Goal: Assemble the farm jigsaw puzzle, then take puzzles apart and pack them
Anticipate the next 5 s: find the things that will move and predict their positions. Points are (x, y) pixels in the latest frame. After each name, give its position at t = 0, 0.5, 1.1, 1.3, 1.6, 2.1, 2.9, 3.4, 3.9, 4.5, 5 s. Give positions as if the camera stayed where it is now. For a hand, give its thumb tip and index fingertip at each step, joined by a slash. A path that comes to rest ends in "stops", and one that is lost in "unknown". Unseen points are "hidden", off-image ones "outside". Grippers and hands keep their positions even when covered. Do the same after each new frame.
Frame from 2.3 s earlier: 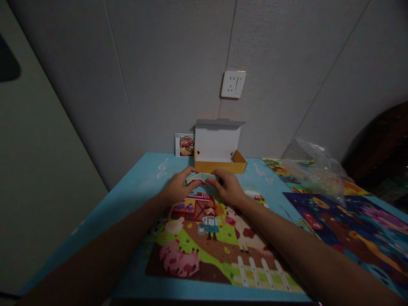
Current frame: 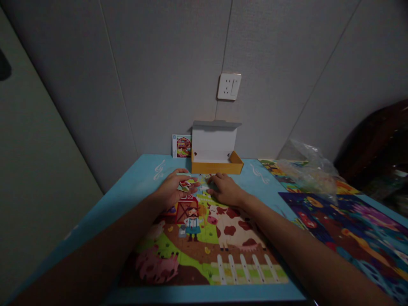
stack of pale blue and green puzzle pieces: (188, 184) (187, 183) (183, 180) (183, 181) (189, 192) (188, 187) (188, 177) (192, 189) (189, 184) (194, 194) (192, 186)
left hand: (192, 179)/(187, 172) (194, 181)/(192, 173) (190, 171)/(188, 167) (190, 174)/(190, 170) (196, 189)/(198, 184) (196, 186)/(196, 181) (192, 177)/(192, 168) (198, 182)/(201, 176) (193, 178)/(196, 167) (204, 184)/(206, 178) (193, 180)/(195, 170)
right hand: (208, 190)/(208, 183) (209, 191)/(209, 182) (203, 189)/(202, 181) (204, 189)/(202, 179) (208, 189)/(206, 181) (210, 183)/(208, 181) (220, 189)/(211, 179) (201, 188)/(204, 185) (227, 195)/(226, 183) (201, 187)/(203, 184) (218, 209)/(218, 194)

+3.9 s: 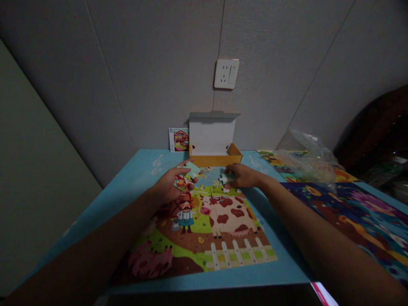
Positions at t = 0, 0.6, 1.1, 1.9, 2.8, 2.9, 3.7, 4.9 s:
stack of pale blue and green puzzle pieces: (187, 177) (193, 187) (190, 179) (193, 183) (188, 183) (188, 184) (194, 184) (188, 177)
left hand: (191, 171)/(194, 160) (203, 177)/(205, 171) (191, 173)/(193, 163) (198, 178)/(200, 167) (189, 180)/(193, 169) (190, 181)/(193, 171) (201, 178)/(204, 173) (191, 172)/(192, 168)
right hand: (226, 187)/(225, 175) (200, 180)/(202, 177) (217, 201)/(218, 186) (214, 185)/(211, 168) (227, 195)/(230, 187) (227, 195)/(233, 190) (202, 180)/(201, 173) (202, 185)/(203, 185)

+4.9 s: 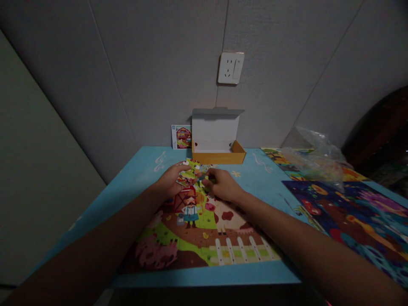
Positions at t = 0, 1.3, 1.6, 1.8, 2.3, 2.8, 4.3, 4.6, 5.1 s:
right hand: (205, 182)/(206, 182) (205, 188)/(203, 186) (208, 194)/(203, 193) (208, 191)/(203, 186) (210, 193)/(203, 188) (215, 197)/(205, 197) (211, 193)/(217, 195) (210, 191)/(213, 192) (208, 185)/(202, 180)

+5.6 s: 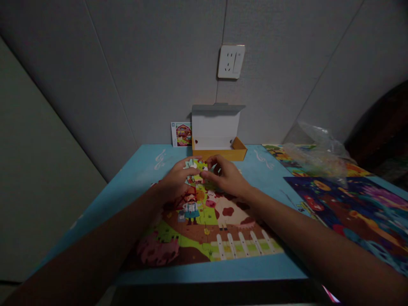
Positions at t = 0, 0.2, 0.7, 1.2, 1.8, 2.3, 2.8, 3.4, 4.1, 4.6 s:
stack of pale blue and green puzzle pieces: (197, 171) (201, 170) (249, 141) (248, 143) (243, 142) (239, 145) (236, 147) (226, 151) stops
left hand: (203, 171)/(204, 155) (209, 172)/(210, 154) (182, 157)/(181, 150) (176, 160)/(176, 156) (179, 161)/(178, 158) (179, 162)/(179, 159) (190, 169)/(196, 161) (189, 170)/(198, 163) (188, 195)/(185, 182) (193, 193)/(191, 179)
right hand: (202, 173)/(206, 164) (202, 170)/(202, 158) (247, 139)/(251, 137) (249, 140)/(253, 140) (241, 143)/(246, 140) (243, 146)/(248, 144) (242, 146)/(244, 142) (237, 149)/(240, 156) (197, 196)/(201, 179) (206, 192)/(206, 177)

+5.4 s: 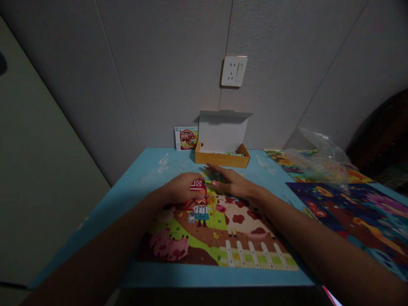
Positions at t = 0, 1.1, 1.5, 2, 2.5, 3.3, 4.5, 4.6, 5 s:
bunch of red barn and green puzzle pieces: (201, 183) (203, 182) (205, 179) (207, 182) (214, 175) (224, 165) (235, 150) (242, 145) (236, 149)
left hand: (201, 196)/(204, 182) (197, 187)/(203, 180) (192, 184)/(201, 172) (188, 187)/(187, 175) (175, 188)/(178, 179) (183, 153)/(189, 155) (180, 152)/(192, 150) (184, 155)/(196, 152) (183, 154)/(195, 152)
right hand: (212, 184)/(207, 168) (206, 186)/(211, 179) (209, 177)/(210, 167) (207, 181)/(210, 183) unknown

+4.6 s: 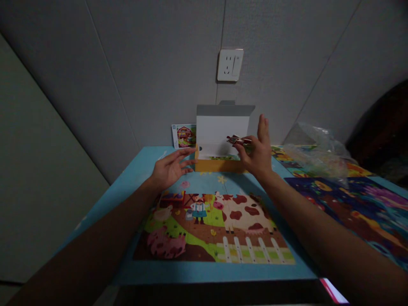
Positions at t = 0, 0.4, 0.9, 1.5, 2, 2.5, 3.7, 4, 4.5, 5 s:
farm jigsaw puzzle: (208, 225) (208, 225) (208, 225) (208, 225) (208, 225) (208, 221) (210, 202) stops
bunch of red barn and green puzzle pieces: (238, 141) (234, 145) (221, 153) (217, 158) stops
left hand: (180, 153)/(192, 150) (179, 152)/(192, 150) (178, 152)/(191, 150) (177, 153)/(182, 153) (181, 155)/(183, 157) (183, 156)/(185, 158) (203, 188)/(202, 183) (195, 179)/(196, 180) (196, 184)/(195, 177) (197, 176)/(194, 171)
right hand: (236, 146)/(238, 145) (231, 149)/(235, 147) (224, 154)/(223, 151) (216, 162)/(215, 160) (210, 217)/(214, 195) (210, 210)/(215, 193) (206, 182)/(208, 183) (201, 176)/(205, 185) (200, 175)/(205, 185) (197, 184)/(196, 183)

